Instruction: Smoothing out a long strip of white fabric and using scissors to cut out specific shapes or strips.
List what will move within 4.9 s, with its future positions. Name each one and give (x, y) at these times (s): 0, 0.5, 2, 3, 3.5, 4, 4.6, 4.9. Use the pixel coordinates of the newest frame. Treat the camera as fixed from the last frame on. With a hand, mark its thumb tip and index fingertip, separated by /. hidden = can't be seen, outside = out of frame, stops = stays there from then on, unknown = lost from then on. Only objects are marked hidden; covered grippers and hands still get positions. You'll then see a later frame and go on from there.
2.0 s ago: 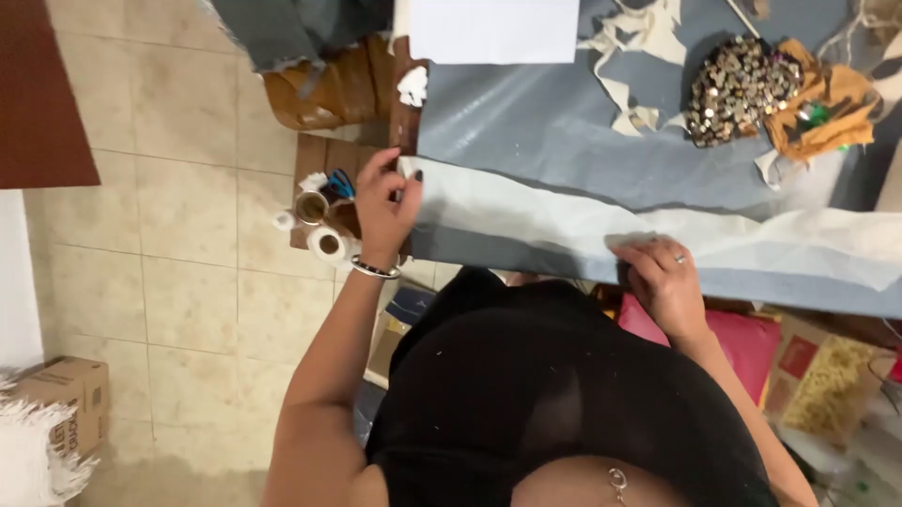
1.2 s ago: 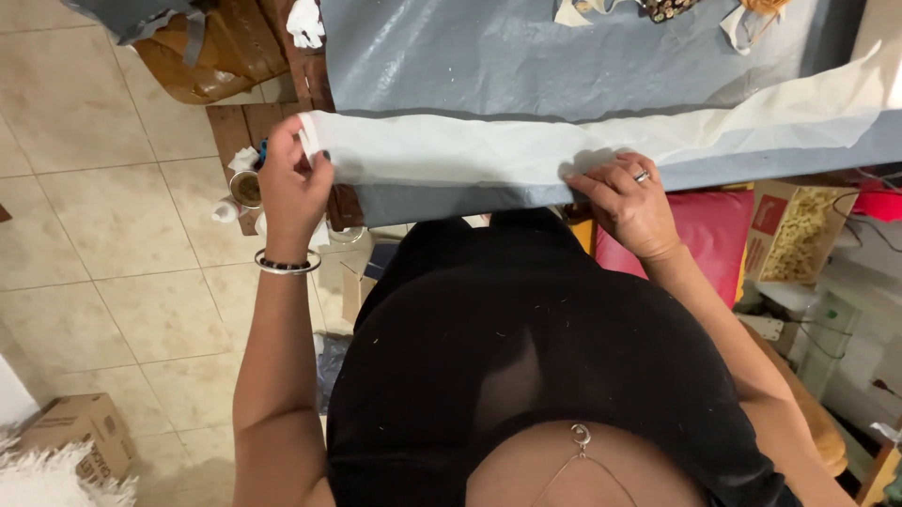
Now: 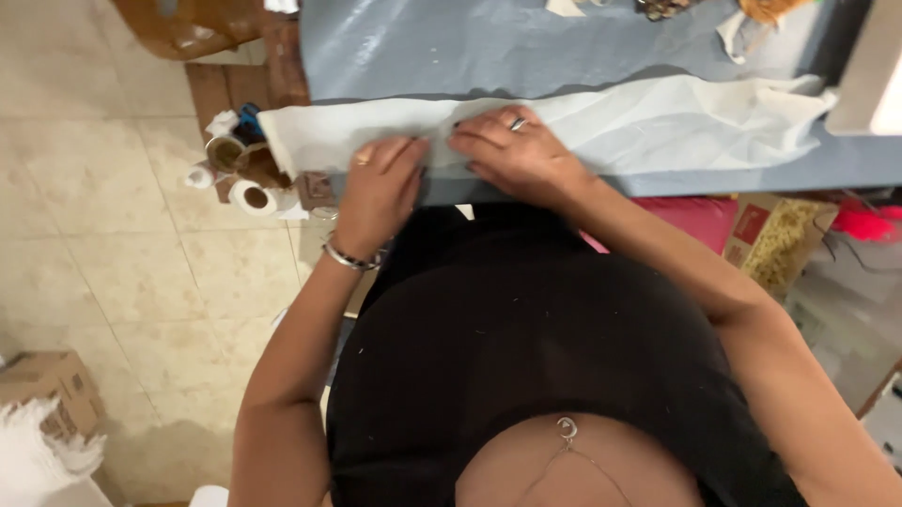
long white fabric strip: (557, 130) (547, 140) (549, 156) (546, 151) (570, 143) (558, 147) (574, 146) (574, 144)
left hand: (419, 163)/(428, 140) (418, 160)/(431, 157) (586, 170)/(598, 157) (620, 176)/(664, 155) (644, 167)/(685, 146) (641, 174)/(680, 154) stops
right hand: (466, 159)/(456, 142) (598, 139)/(584, 139) (716, 152)/(699, 150) (848, 136)/(822, 132) (851, 161)/(846, 152) (820, 182)/(823, 165) (821, 153)/(827, 154) (820, 160)/(823, 176)

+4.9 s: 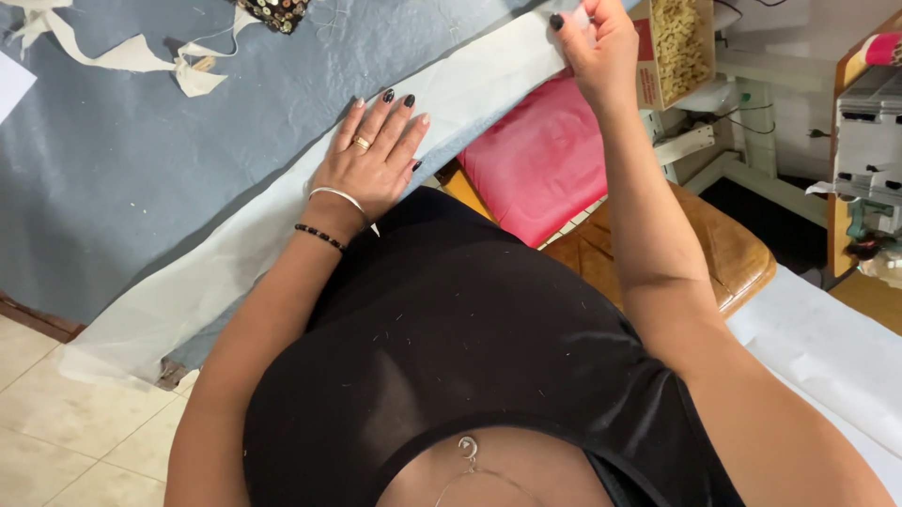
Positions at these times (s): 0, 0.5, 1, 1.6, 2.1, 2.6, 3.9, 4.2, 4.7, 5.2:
pink-headed sewing pin: hidden hidden hidden hidden hidden hidden hidden hidden (549, 51) (548, 74)
left hand: (413, 154)/(426, 118) (415, 156)/(426, 121) (497, 101)/(521, 94) (493, 105)/(522, 71) (507, 108)/(524, 81) (509, 103)/(524, 80) (497, 90)/(494, 105) (500, 96)/(522, 80) (499, 107)/(527, 76) (496, 114)/(522, 89)
right hand: (560, 16)/(574, 28) (544, 28)/(569, 41) (543, 25)/(568, 39) (546, 38)/(573, 50) (529, 69)/(533, 6) (511, 34)/(507, 5) outside outside (578, 39)/(569, 38) (566, 67)/(560, 66)

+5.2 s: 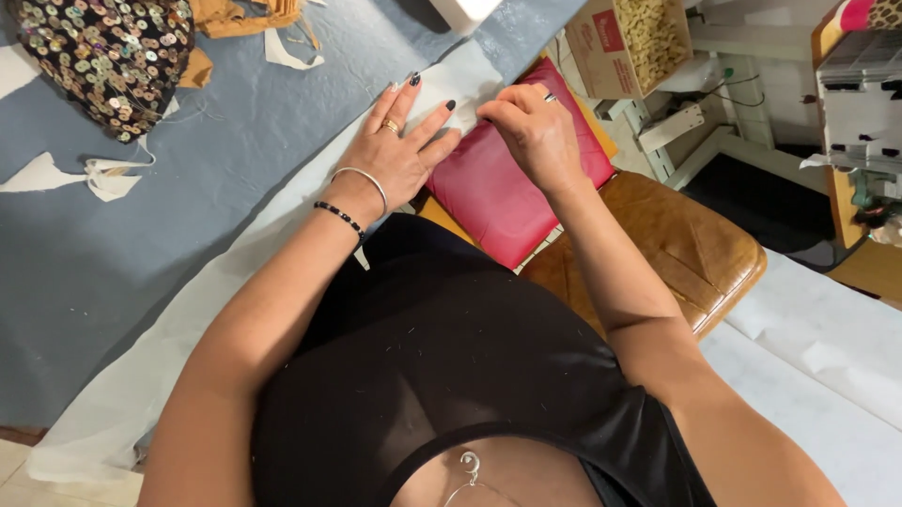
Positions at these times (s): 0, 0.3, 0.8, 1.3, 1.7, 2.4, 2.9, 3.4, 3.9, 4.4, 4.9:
long white fabric strip: (261, 239) (261, 237) (262, 237) (262, 238) (262, 237) (253, 246) (259, 249) (256, 257) stops
left hand: (433, 159)/(455, 132) (428, 150)/(460, 129) (428, 150)/(459, 131) (433, 155)/(459, 133) (428, 156)/(460, 135) (412, 148)/(441, 141) (352, 211)/(350, 171) (320, 203)/(311, 213) (326, 229)/(328, 194) (331, 238)/(333, 200) (334, 236)/(337, 196)
right hand: (491, 108)/(483, 110) (487, 110)/(476, 110) (472, 113)/(466, 114) (466, 116)/(460, 122) (474, 93)/(495, 84) (433, 84)/(419, 71) (384, 121)/(409, 75) (375, 127)/(403, 75) (371, 129)/(400, 77) (428, 93)/(422, 77) (374, 199)/(365, 115)

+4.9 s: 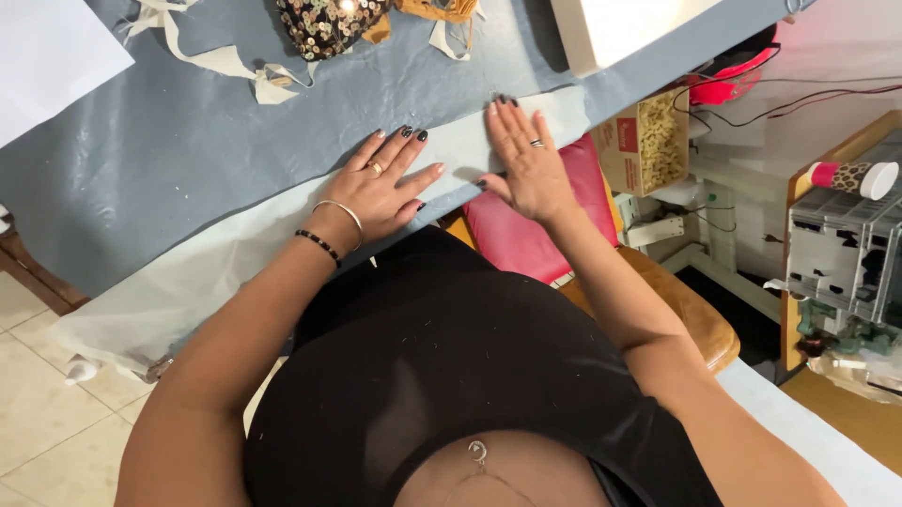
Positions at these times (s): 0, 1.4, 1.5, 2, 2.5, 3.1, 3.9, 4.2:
purple-headed sewing pin: hidden hidden hidden (458, 156) (470, 168) (440, 186) (430, 186) (433, 184)
right hand: (471, 180)/(488, 111) outside outside (463, 161)/(467, 155) (477, 166)/(477, 160) (452, 182)/(446, 179) (440, 183)/(436, 185) (440, 188)/(440, 182)

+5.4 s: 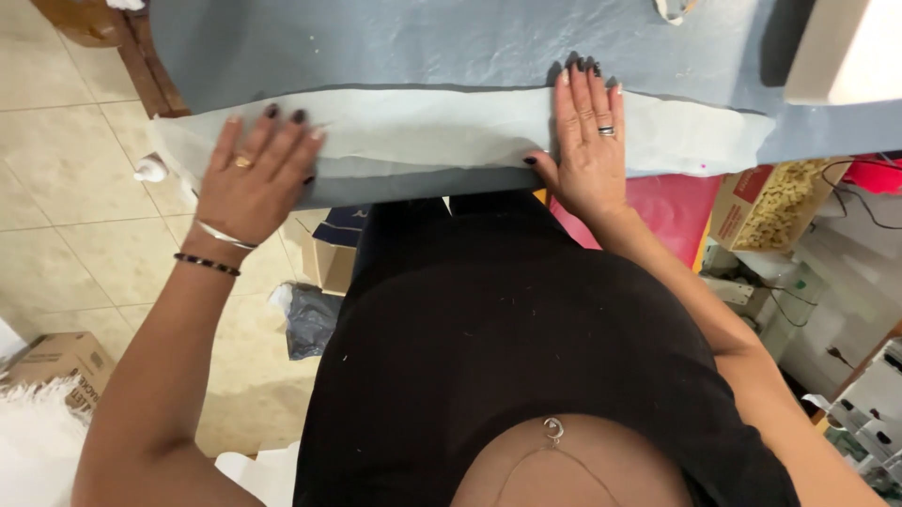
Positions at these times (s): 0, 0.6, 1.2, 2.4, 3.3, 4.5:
long white fabric strip: (458, 130) (459, 125) (466, 117) (475, 120) (467, 127) (466, 123)
left hand: (294, 168)/(324, 129) (179, 153)/(182, 151) (163, 131)/(155, 130) (105, 43)/(112, 53) (105, 96)/(116, 106) (277, 141)/(172, 97)
right hand: (521, 147)/(563, 80) (513, 158)/(555, 85) (464, 136)/(474, 90) (458, 143)/(480, 83) (457, 142)/(480, 81) (447, 157)/(469, 93)

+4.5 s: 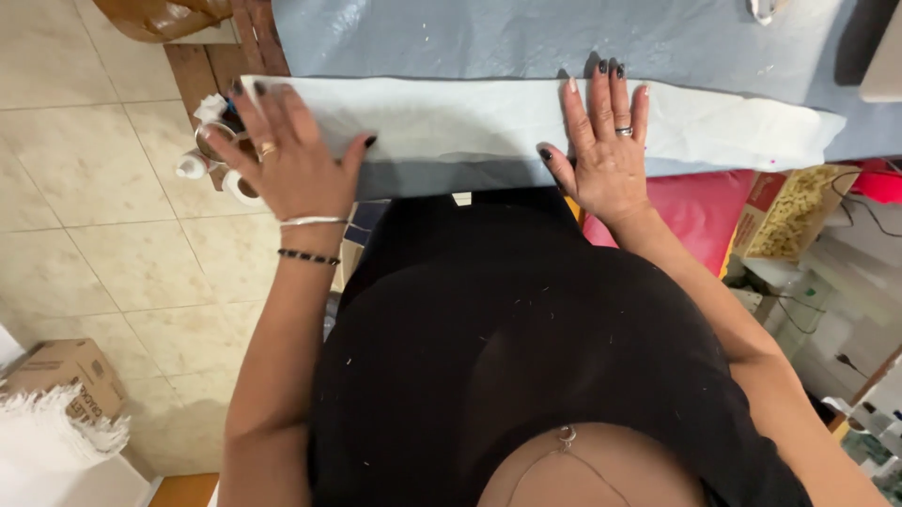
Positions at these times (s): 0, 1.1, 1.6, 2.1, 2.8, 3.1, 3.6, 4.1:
long white fabric strip: (536, 120) (509, 122) (498, 123) (523, 120) (534, 122) stops
left hand: (376, 130)/(277, 85) (360, 149)/(270, 94) (355, 153)/(266, 99) (343, 142)/(263, 90) (279, 124)/(269, 115) (327, 142)/(268, 110) (319, 136)/(287, 122) (324, 138)/(297, 110)
right hand: (539, 147)/(568, 84) outside outside (366, 114)/(360, 115) (355, 139)/(354, 131) (356, 138)/(355, 130) (352, 142)/(355, 135) (353, 145)/(351, 140)

